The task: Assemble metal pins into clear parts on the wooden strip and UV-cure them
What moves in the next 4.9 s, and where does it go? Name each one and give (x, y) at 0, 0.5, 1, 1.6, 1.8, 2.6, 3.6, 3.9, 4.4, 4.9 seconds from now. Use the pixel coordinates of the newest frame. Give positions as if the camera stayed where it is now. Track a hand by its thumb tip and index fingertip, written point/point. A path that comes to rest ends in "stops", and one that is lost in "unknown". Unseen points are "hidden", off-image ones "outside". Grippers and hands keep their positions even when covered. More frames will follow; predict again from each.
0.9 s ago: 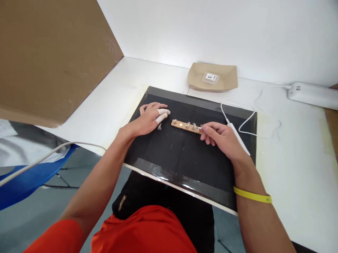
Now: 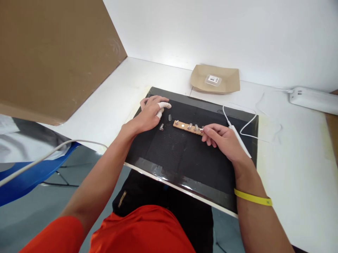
small metal pin stand: (176, 123) (178, 122) (177, 122) (184, 125) (184, 125) (184, 125) (184, 124) (183, 125) (183, 125) hidden
left hand: (162, 109)/(171, 108) (177, 125)/(179, 122) (179, 123)/(177, 124) (184, 125)/(183, 127) (184, 126)/(183, 127) (184, 129)/(183, 125) (183, 129)/(184, 121) (174, 126)/(173, 117) (185, 129)/(187, 118) (204, 135)/(202, 127)

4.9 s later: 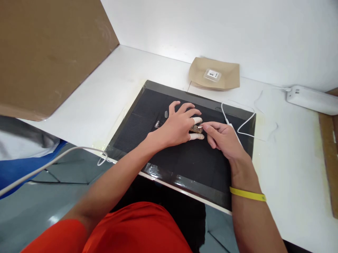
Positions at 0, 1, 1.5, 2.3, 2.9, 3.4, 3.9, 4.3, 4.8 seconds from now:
small white stick: (200, 126) (208, 124) (208, 123) (212, 122) stops
left hand: (201, 134)/(199, 125) (200, 129)/(197, 127) (206, 133)/(202, 124) (207, 133)/(201, 127) (206, 132)/(201, 125) (206, 131)/(201, 121) (208, 133)/(205, 123) (202, 131)/(202, 127) (202, 132)/(199, 131)
right hand: (201, 123)/(197, 127) (211, 120)/(205, 125) (212, 119)/(205, 123) (216, 117)/(209, 122) stops

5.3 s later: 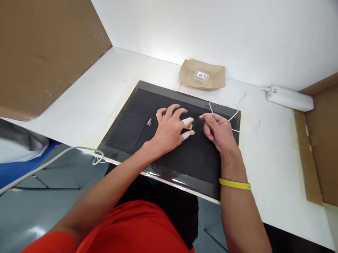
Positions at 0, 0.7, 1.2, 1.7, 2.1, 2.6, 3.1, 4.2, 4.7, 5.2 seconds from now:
small white stick: (202, 117) (202, 117) (202, 117) (202, 117) (203, 116) (204, 115) (204, 115) hidden hidden (181, 161)
left hand: (190, 130)/(190, 123) (194, 129)/(189, 128) (197, 128)/(188, 120) (193, 125)/(190, 122) (195, 124)/(190, 122) (194, 125)/(190, 123) (195, 128)/(190, 119) (111, 86)/(186, 123) (177, 182)/(236, 149) (231, 114)/(265, 108)
right hand: (204, 114)/(199, 118) (205, 113)/(200, 118) (205, 113)/(200, 118) (204, 113)/(199, 118) (205, 112)/(201, 118) (207, 111)/(202, 116) (207, 111)/(202, 116) (148, 165)/(146, 164) (152, 164)/(151, 166) (187, 158)/(182, 163)

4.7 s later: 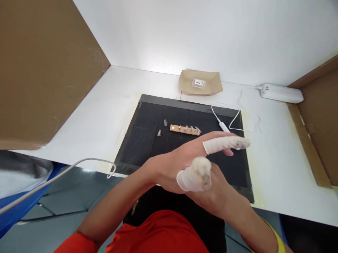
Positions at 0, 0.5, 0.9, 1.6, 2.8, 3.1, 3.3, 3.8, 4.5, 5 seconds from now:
small white stick: hidden (203, 168) (224, 176) (222, 130) (240, 125) (240, 125) (239, 125) (236, 125) (233, 126) (231, 126)
left hand: (226, 190)/(260, 153) (248, 122)/(272, 111) (254, 119)/(266, 116) (168, 123)/(163, 116) (171, 126)/(170, 126) (166, 122)/(166, 121) (167, 125)/(166, 124) (165, 114)/(164, 122) (161, 121)/(167, 124) (168, 120)/(174, 117)
right hand: (175, 174)/(174, 176) (208, 164)/(203, 169) (228, 171)/(221, 174) (224, 124)/(225, 134) (244, 119)/(239, 127) (245, 119)/(239, 127) (244, 120)/(239, 129) (242, 119)/(237, 131) (238, 120)/(233, 129) (236, 121)/(234, 133)

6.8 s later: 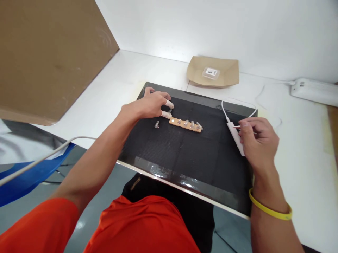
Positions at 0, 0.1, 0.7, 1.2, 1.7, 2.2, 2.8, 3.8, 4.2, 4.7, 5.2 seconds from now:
small white stick: (237, 126) (237, 126) (238, 127) (240, 127) (239, 127) (238, 127) hidden (260, 128) (255, 134) (182, 152) (188, 94)
clear plastic nail tip: (171, 111) (171, 111) (169, 112) (178, 116) (181, 119) stops
clear nail tip on metal pin: (157, 124) (157, 124) (157, 124) (157, 124) (157, 124) (157, 124) (157, 124) (159, 125) (160, 126) (161, 137) (175, 88)
left hand: (169, 114)/(170, 111) (169, 113)/(170, 111) (169, 115)/(167, 113) (177, 120)/(177, 117) (180, 125)/(179, 120) (181, 128)/(184, 117) (144, 139)/(137, 108) (161, 129)/(160, 126) (160, 128)/(159, 126) (161, 141)/(162, 139) (173, 93)/(174, 88)

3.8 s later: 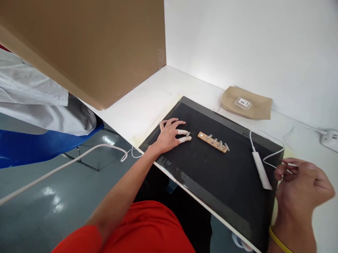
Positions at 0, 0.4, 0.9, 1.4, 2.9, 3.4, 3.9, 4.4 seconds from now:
small white stick: (292, 165) (288, 169) (211, 165) (242, 121) (309, 89) (304, 95) (300, 99) (296, 103)
clear nail tip on metal pin: (189, 134) (189, 136) (192, 146) (225, 111) (265, 95) (261, 100) (260, 100) (255, 95)
left hand: (190, 138)/(188, 136) (188, 137)/(187, 135) (190, 149)/(191, 148) (221, 115)/(223, 111) (257, 97)/(267, 97) (258, 104)/(265, 103) (256, 104)/(262, 105) (249, 92)/(247, 97)
right hand: (295, 158)/(287, 169) (299, 163)/(281, 169) (213, 160)/(210, 162) (240, 119)/(240, 112) (303, 107)/(285, 99) unknown

